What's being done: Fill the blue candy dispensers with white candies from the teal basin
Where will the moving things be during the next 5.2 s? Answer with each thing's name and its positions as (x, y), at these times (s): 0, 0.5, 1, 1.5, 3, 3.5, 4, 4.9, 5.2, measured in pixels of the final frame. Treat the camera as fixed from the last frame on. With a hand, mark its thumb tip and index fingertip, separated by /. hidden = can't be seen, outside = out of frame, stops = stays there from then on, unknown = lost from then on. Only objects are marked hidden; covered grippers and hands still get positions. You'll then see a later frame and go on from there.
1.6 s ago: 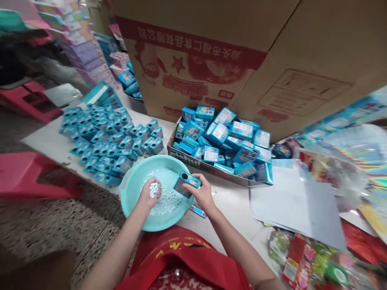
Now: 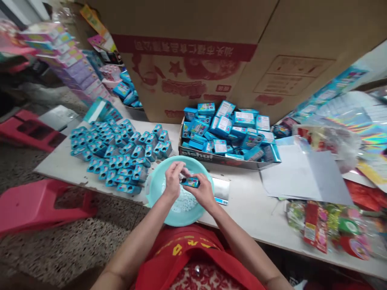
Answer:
blue candy dispenser: (190, 183) (195, 181) (209, 177) (204, 178) (187, 191) (199, 194) (200, 193) (195, 191) (185, 195)
handful of white candies: (181, 175) hidden hidden hidden hidden hidden hidden (170, 201) (172, 187)
left hand: (183, 163)/(184, 166) (170, 158)/(174, 160) (198, 182)/(197, 179) (182, 215)/(178, 215) (179, 174)/(181, 176) (173, 186)/(173, 179) (188, 197)/(187, 189) (178, 192)/(176, 200) (172, 175)/(173, 183)
right hand: (183, 186)/(187, 178) (186, 185)/(192, 176) (207, 176)/(214, 173) (199, 179)/(207, 173) (180, 193)/(184, 186) (194, 196)/(201, 190) (195, 194)/(201, 189) (188, 194)/(194, 188) (179, 197)/(184, 191)

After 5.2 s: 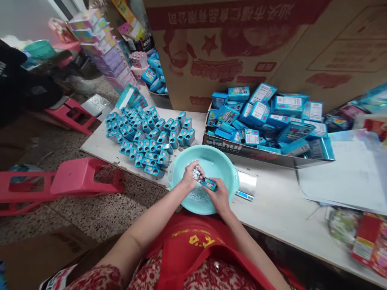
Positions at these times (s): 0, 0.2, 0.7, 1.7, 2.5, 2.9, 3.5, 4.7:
blue candy dispenser: (207, 184) (207, 183) (209, 179) (213, 182) (252, 180) stops
left hand: (198, 161)/(198, 169) (201, 161)/(201, 167) (203, 154)/(203, 163) (203, 151)/(199, 157) (197, 190)/(198, 189) stops
right hand: (204, 184)/(208, 179) (202, 184)/(207, 178) (205, 181)/(209, 176) (209, 183)/(214, 176) (250, 182)/(258, 177) (267, 205)/(268, 205) (259, 210)/(259, 209) (258, 213)/(258, 208)

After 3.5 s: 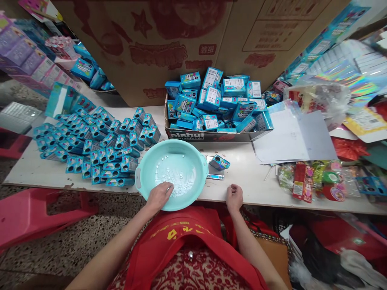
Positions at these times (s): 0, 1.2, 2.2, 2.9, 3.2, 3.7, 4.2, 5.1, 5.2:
blue candy dispenser: (220, 163) (220, 163) (220, 163) (220, 163) (220, 163) (220, 163) (220, 163) (185, 175) (183, 175)
handful of white candies: hidden hidden hidden hidden hidden (171, 189) (172, 173) (170, 167) (169, 168)
left hand: (172, 187)/(174, 187) (172, 187)/(173, 186) (173, 185)/(174, 183) (180, 196)/(180, 197) (174, 198)/(178, 197) (176, 188)/(176, 184) (172, 165)/(174, 169) (168, 152)/(170, 161) (169, 153)/(172, 162)
right hand: (230, 187)/(231, 186) (231, 189)/(230, 185) (230, 187)/(231, 184) (198, 188)/(197, 192) (197, 188)/(198, 192) (199, 188)/(200, 192) (206, 189)/(207, 193) (184, 179)/(187, 171) (182, 179)/(185, 172)

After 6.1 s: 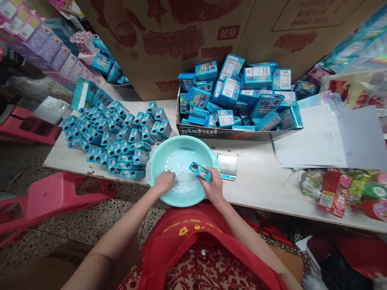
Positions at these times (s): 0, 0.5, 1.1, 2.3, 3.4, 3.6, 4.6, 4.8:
blue candy dispenser: (201, 172) (199, 171) (190, 177) (231, 162) (231, 162) (231, 162) (195, 177) (192, 177)
handful of white candies: (180, 179) (181, 185) (182, 172) hidden hidden hidden (174, 183) (169, 177)
left hand: (177, 180)/(176, 178) (182, 189)/(184, 187) (180, 175)/(187, 173) (176, 186)/(176, 185) (177, 186)/(175, 185) (179, 185)/(179, 182) (178, 188)/(179, 184) (173, 166)/(172, 172)
right hand: (199, 175)/(204, 169) (198, 174)/(202, 169) (190, 180)/(192, 173) (237, 169)/(247, 164) (235, 180)/(244, 178) (236, 171)/(246, 168) (192, 179)/(197, 173) (189, 181)/(193, 174)

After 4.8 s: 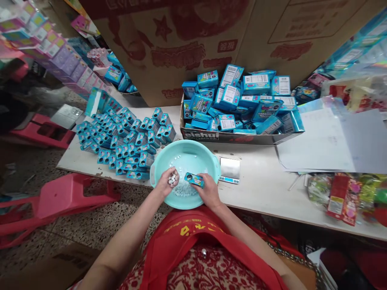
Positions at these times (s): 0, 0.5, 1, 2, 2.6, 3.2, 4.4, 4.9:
blue candy dispenser: (195, 180) (190, 181) (205, 177) (235, 166) (235, 166) (230, 165) (236, 167) (234, 167)
handful of white candies: (173, 179) (180, 174) hidden hidden hidden hidden hidden hidden
left hand: (176, 168)/(175, 174) (179, 160)/(180, 172) (179, 164)/(179, 172) (182, 188)/(183, 187) (183, 188)/(183, 187) (183, 165)/(190, 168) (184, 184)/(184, 180) (186, 188)/(187, 184)
right hand: (192, 183)/(196, 176) (189, 183)/(190, 177) (202, 181)/(208, 173) (249, 184)/(253, 183) (242, 177)/(249, 174) (228, 169)/(233, 161) (235, 169)/(241, 166) (256, 182)/(254, 182)

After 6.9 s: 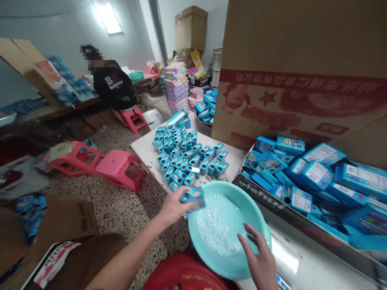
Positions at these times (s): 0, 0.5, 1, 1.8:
blue candy dispenser: (193, 198) (151, 158) hidden hidden
bunch of blue candy dispensers: (179, 174) (179, 174) (175, 176) (175, 167)
left hand: (192, 201)/(190, 192) (154, 159)/(151, 157) (158, 182)/(154, 181) (158, 162)/(155, 163)
right hand: (240, 235)/(244, 225) (203, 210)/(210, 199) (182, 174)/(195, 180) unknown

